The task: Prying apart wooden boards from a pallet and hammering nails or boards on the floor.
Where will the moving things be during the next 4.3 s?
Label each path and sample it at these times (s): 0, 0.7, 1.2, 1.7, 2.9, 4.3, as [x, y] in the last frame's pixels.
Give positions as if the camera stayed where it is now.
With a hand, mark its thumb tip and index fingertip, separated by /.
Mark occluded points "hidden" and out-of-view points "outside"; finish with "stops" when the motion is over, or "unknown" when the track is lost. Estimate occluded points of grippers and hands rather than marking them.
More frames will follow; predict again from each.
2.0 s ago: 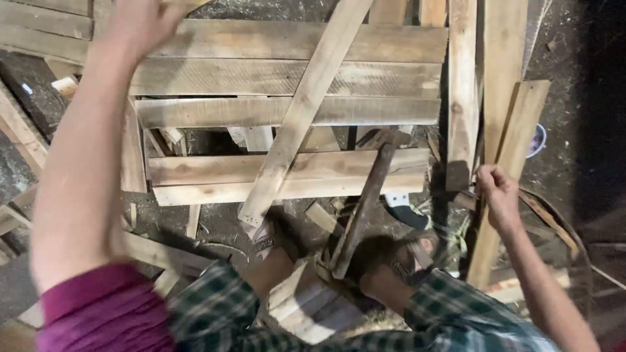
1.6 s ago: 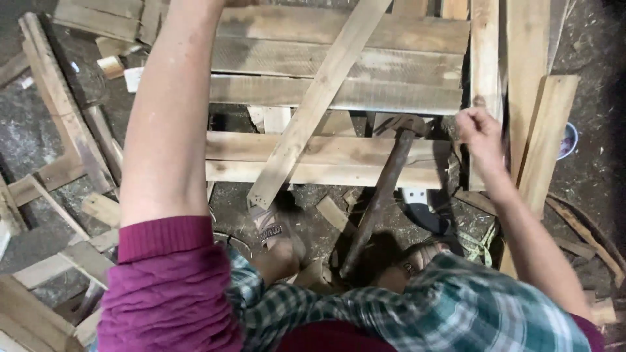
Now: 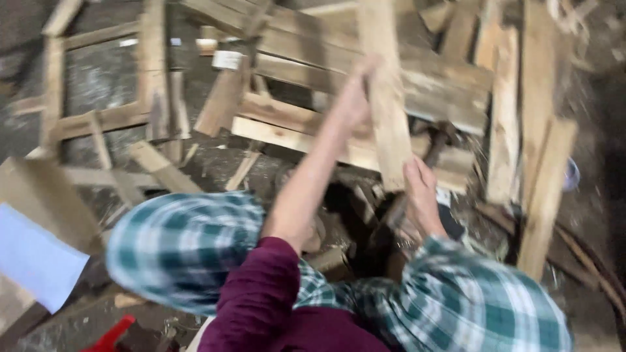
wooden plank with nail holes: [384, 83] [379, 110] [377, 93] [368, 83] [277, 222] [266, 205]
yellowish wooden plank: [546, 198] [546, 198] [546, 198] [546, 198] [530, 193] [361, 80]
left hand: [371, 59]/[372, 57] [360, 41]/[351, 25] [343, 31]/[384, 24] [338, 2]/outside [245, 227]/[242, 223] [240, 43]/[236, 42]
right hand: [410, 164]/[402, 154] [408, 170]/[398, 164] [399, 182]/[392, 178] [376, 203]/[369, 197] [490, 263]/[528, 261] [534, 168]/[549, 152]

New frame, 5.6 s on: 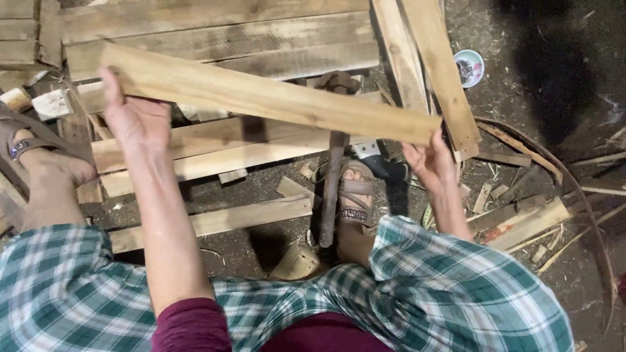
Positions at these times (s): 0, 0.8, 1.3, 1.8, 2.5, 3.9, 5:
claw hammer: [335, 156] [335, 156] [335, 156] [335, 156] [335, 156] [352, 154] [435, 98]
yellowish wooden plank: [274, 98] [479, 83] [484, 82] [428, 87] stops
wide pale wooden plank: [438, 64] [438, 64] [462, 91] [468, 77] [440, 77] [410, 86] [410, 86]
left hand: [105, 71]/[119, 58] [234, 92]/[242, 88] [262, 99]/[269, 96] [277, 103]/[283, 98] [285, 156]/[274, 119] [265, 162]/[287, 140] [256, 204]/[273, 191]
right hand: [439, 127]/[422, 123] [444, 147]/[484, 142] [459, 152]/[473, 154] [470, 145]/[465, 142] [453, 133]/[445, 130] [341, 159]/[350, 157] [391, 113]/[403, 107]

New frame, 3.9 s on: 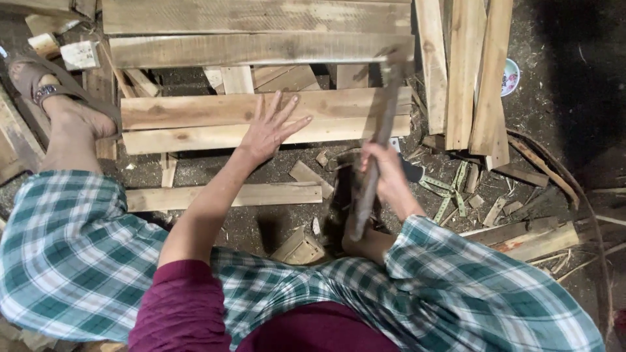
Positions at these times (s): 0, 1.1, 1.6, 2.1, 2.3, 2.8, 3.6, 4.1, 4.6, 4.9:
wooden plank with nail holes: [225, 196] [221, 184] [260, 170] [288, 130] [310, 120] [365, 112] [314, 75] [311, 45] [311, 40] [281, 78]
claw hammer: [379, 137] [471, 92] stops
left hand: [281, 138]/[308, 118] [265, 180]/[283, 169] [312, 156]/[323, 151] [378, 128]/[373, 117] [360, 112]/[328, 117] [287, 93]/[270, 85] [187, 47]/outside [271, 48]/[260, 31] [235, 30]/[246, 42] [203, 63]/outside
right hand: [362, 144]/[371, 143] [418, 105]/[429, 101] [415, 103]/[428, 88] [449, 111]/[441, 114] [475, 118]/[470, 107] [534, 125]/[520, 118] [495, 136]/[491, 130] [499, 122]/[471, 128] [511, 112]/[478, 129] [482, 130]/[487, 119]

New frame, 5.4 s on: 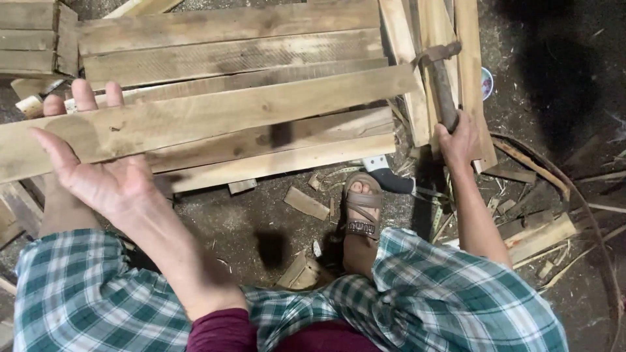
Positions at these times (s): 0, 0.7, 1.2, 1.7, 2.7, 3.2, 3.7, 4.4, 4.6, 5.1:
wooden plank with nail holes: [201, 117] [197, 122] [190, 126] [230, 126] [158, 159] [140, 159] [147, 163] [157, 155] [167, 151] [155, 154]
claw hammer: [447, 108] [448, 139] [436, 169] [455, 148] [291, 117] [303, 111] [310, 124] [317, 129] [309, 127] [310, 143]
left hand: [37, 131]/[48, 107] [67, 128]/[73, 101] [5, 186]/[17, 139] [130, 127]/[135, 96] outside/[59, 166] [27, 157]/[73, 151] [52, 152]/[111, 156] [103, 164]/[118, 150] [127, 167]/[119, 156] [38, 162]/[112, 163]
right hand: [438, 126]/[456, 112] [431, 156]/[437, 149] [434, 175]/[447, 174] [452, 163]/[461, 161] [353, 148]/[334, 131] [388, 140]/[382, 109] [412, 150]/[409, 95] [407, 156]/[409, 112] [402, 155]/[398, 115] [400, 165]/[386, 99]

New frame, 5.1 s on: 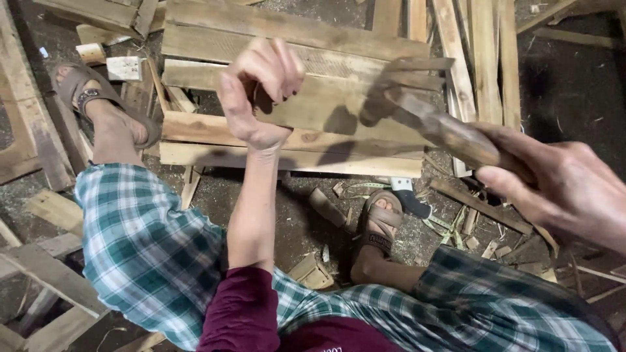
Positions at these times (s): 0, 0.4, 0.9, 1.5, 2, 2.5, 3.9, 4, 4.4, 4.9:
wooden plank with nail holes: [331, 105] [328, 105] [333, 112] [328, 107] [338, 111] [343, 113] [357, 92] [358, 94] [360, 98] [397, 129]
claw hammer: [445, 132] [440, 142] [446, 137] [420, 148] [458, 123] [480, 129] [446, 150] [443, 152] [428, 161] [460, 165]
left hand: [243, 80]/[279, 104] [239, 85]/[285, 106] [240, 71]/[287, 98] [233, 72]/[252, 57] [260, 61]/[267, 64] [252, 59]/[260, 68] [288, 34]/[270, 30] [282, 34]/[268, 34] [301, 63]/[289, 24] [380, 143]/[337, 77]
right hand: [485, 175]/[475, 123] [480, 186]/[468, 137] [468, 181]/[455, 125] [436, 186]/[422, 154] [451, 170]/[450, 136] [446, 180]/[450, 151] [432, 191]/[428, 168] [429, 193]/[424, 176] [415, 201]/[411, 174] [426, 205]/[434, 186]

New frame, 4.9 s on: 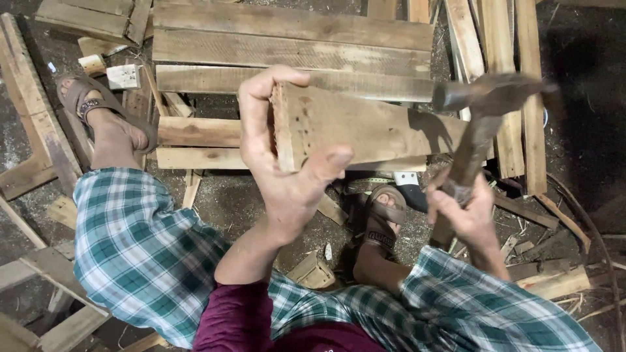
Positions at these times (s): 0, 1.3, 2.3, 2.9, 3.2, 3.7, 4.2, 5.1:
wooden plank with nail holes: [367, 132] [354, 118] [351, 170] [324, 134] [329, 135] [328, 125] [314, 110] [311, 115]
claw hammer: [472, 152] [518, 128] [461, 171] [477, 137] [480, 167] [520, 155] [520, 136] [382, 122]
left hand: [346, 149]/[299, 78] [299, 131]/[300, 64] [218, 170]/[309, 138] [255, 113]/[263, 77] [176, 116]/[208, 83] [194, 90]/[206, 63] [210, 66]/[218, 32] [213, 60]/[228, 45]
right hand: [434, 196]/[443, 176] [457, 175]/[473, 147] [405, 187]/[429, 178] [439, 164]/[474, 139] [477, 154]/[483, 143] [482, 162]/[487, 159] [531, 137]/[544, 111] [390, 48]/[407, 47]

